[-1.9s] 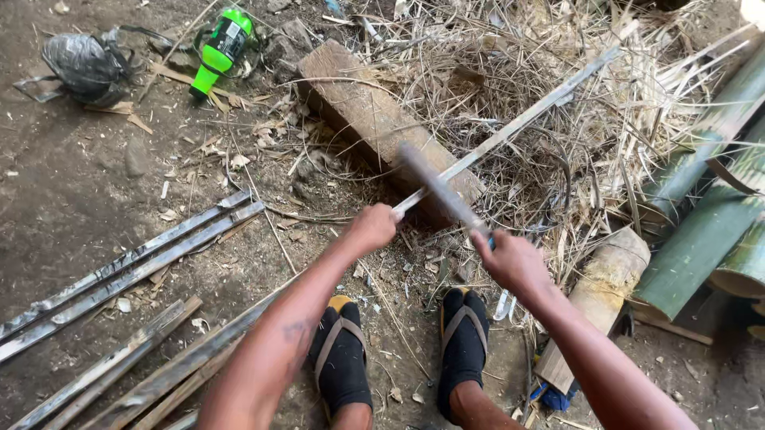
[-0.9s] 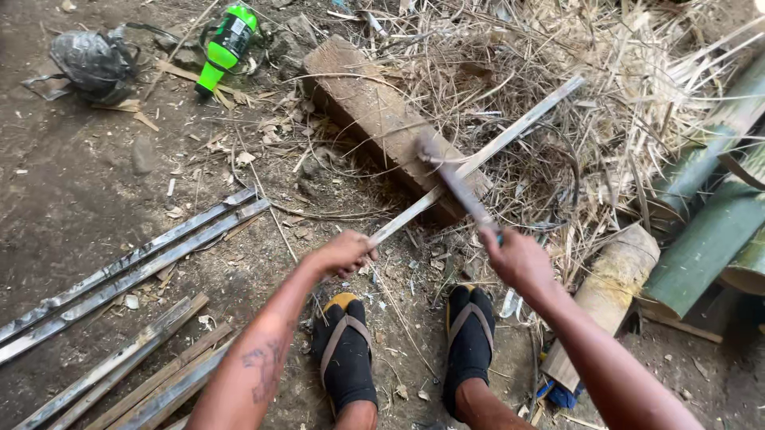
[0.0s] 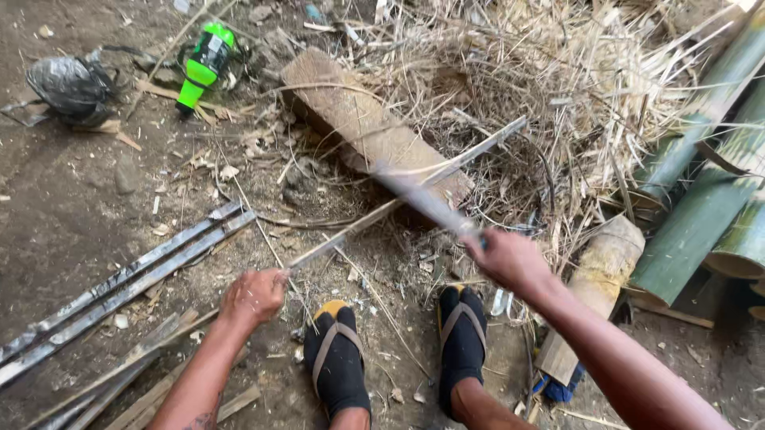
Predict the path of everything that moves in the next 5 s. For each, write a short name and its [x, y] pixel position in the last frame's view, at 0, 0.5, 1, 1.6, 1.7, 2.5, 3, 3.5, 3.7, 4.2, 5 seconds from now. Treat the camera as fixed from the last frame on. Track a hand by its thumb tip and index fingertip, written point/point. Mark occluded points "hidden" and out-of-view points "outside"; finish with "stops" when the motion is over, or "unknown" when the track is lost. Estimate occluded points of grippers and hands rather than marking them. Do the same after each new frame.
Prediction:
machete with blue-black handle: [438, 211] [458, 190] [417, 216] [441, 205] [401, 244] [405, 242] [416, 222] [390, 239] [384, 251] [381, 251] [446, 194]
long thin bamboo strip: [299, 262] [320, 248] [316, 259] [329, 250] [337, 251] [321, 254] [332, 257] [331, 253] [330, 259] [324, 252] [284, 280]
left hand: [275, 277]/[280, 283] [306, 260]/[313, 261] [307, 263]/[301, 268] [318, 253]/[314, 263] [336, 250]/[332, 265] [291, 277]/[287, 277] [333, 263]/[328, 276] [337, 256]/[333, 263] [331, 261]/[332, 264] [312, 263]/[307, 275] [322, 249]/[320, 261]
right hand: [470, 234]/[493, 245] [485, 234]/[503, 250] [454, 244]/[474, 252] [463, 243]/[483, 252] [436, 269]/[463, 270] [452, 260]/[474, 258] [449, 253]/[468, 258] [425, 263]/[453, 266] [425, 270]/[451, 275] [430, 269]/[451, 267] [469, 238]/[490, 250]

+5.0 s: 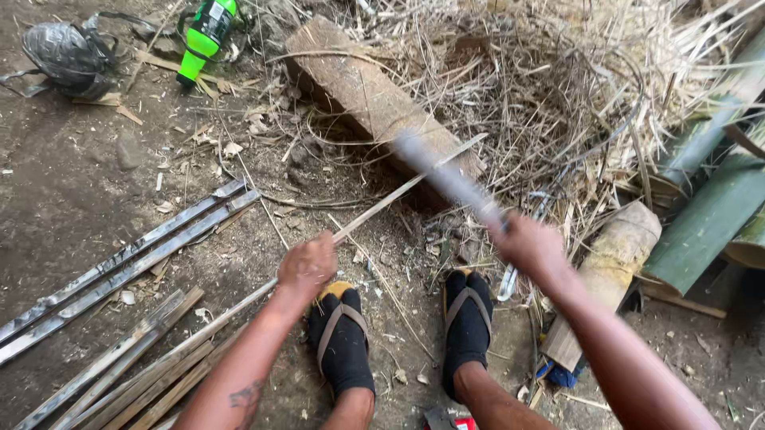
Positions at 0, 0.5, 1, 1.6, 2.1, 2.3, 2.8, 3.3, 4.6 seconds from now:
machete with blue-black handle: [457, 185] [531, 154] [421, 221] [489, 152] [454, 186] [416, 241] [448, 205] [503, 201] [488, 230]
long thin bamboo strip: [293, 270] [274, 288] [285, 272] [281, 280] [274, 285] [282, 282] [278, 295] [266, 258] [403, 201]
left hand: [331, 239]/[329, 252] [316, 254]/[314, 252] [337, 226]/[333, 217] [339, 250]/[319, 268] [329, 254]/[315, 274] [325, 259]/[312, 274] [312, 277]/[307, 278] [400, 207]/[390, 196] [394, 197]/[383, 178]
right hand: [479, 230]/[501, 243] [532, 197]/[552, 218] [448, 254]/[477, 257] [501, 203]/[517, 227] [473, 230]/[499, 249] [461, 260]/[487, 266] [484, 246]/[504, 250] [483, 246]/[498, 247] [411, 262]/[418, 251]

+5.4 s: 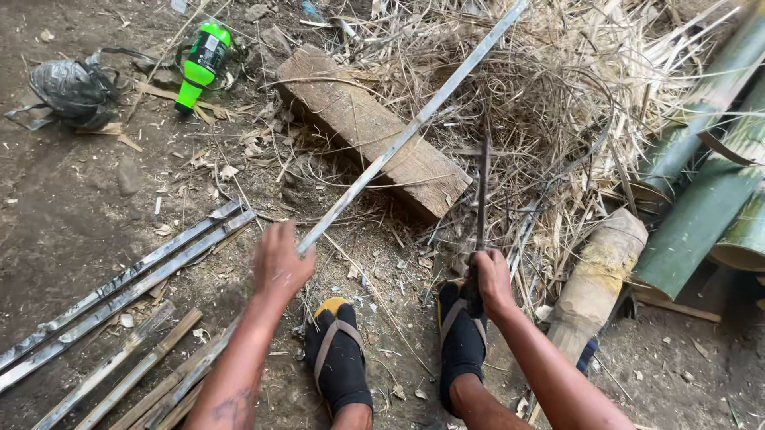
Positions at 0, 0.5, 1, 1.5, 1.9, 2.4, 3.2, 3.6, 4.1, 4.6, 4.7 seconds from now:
machete with blue-black handle: [482, 215] [456, 196] [414, 226] [455, 199] [420, 222] [463, 190] [465, 188] [424, 243] [452, 227] [500, 177] [551, 166]
long thin bamboo strip: [335, 213] [330, 253] [328, 251] [326, 250] [328, 253] [319, 248] [278, 272] [337, 269] [312, 284] [286, 291] [272, 315]
left hand: [309, 250]/[290, 225] [317, 269]/[310, 274] [314, 270]/[309, 268] [299, 280]/[293, 278] [294, 271]/[294, 268] [304, 261]/[297, 264] [268, 286]/[270, 280] [343, 271]/[333, 270] [295, 287]/[293, 291] [264, 313]/[262, 307] [262, 316]/[260, 306]
right hand: [470, 254]/[476, 255] [479, 251]/[501, 235] [440, 277]/[460, 265] [461, 256]/[483, 248] [435, 274]/[458, 263] [473, 244]/[494, 246] [472, 261]/[487, 247] [472, 273]/[486, 264] [494, 265]/[502, 246] [521, 238]/[540, 239] [542, 215]/[566, 218]

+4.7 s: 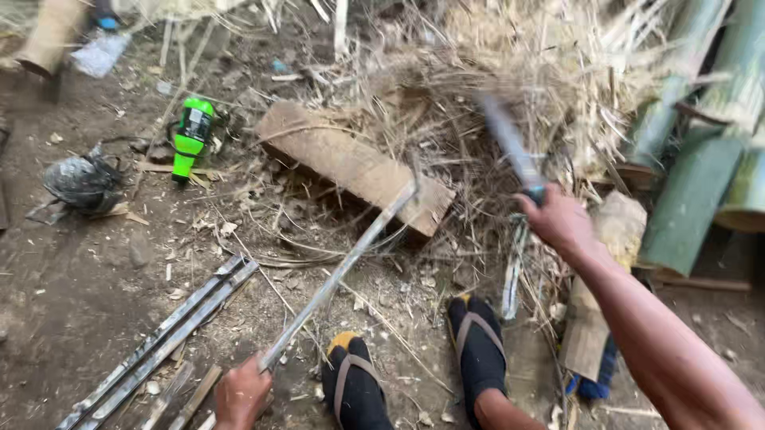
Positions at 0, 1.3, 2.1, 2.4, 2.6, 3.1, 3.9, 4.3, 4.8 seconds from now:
machete with blue-black handle: [515, 152] [445, 198] [496, 161] [472, 173] [435, 205] [405, 226] [377, 268] [401, 241] [381, 249]
long thin bamboo strip: [277, 348] [317, 249] [317, 249] [317, 249] [311, 263] [324, 268] [305, 285] [272, 305] [316, 278]
thin curled bamboo shaving: hidden [322, 245] [402, 45] [311, 100] stops
left hand: [272, 350]/[269, 340] [359, 274]/[379, 243] [334, 114]/[334, 97] [359, 213]/[349, 205] [297, 283]/[294, 270] [328, 268]/[327, 275] [298, 295]/[295, 304] [258, 326]/[252, 329] [322, 283]/[318, 295]
right hand: [515, 200]/[541, 198] [456, 261]/[472, 244] [480, 234]/[499, 222] [467, 242]/[483, 232] [459, 257]/[479, 237] [440, 268]/[460, 262] [429, 281]/[445, 265] [451, 255]/[466, 246] [429, 276]/[443, 264]

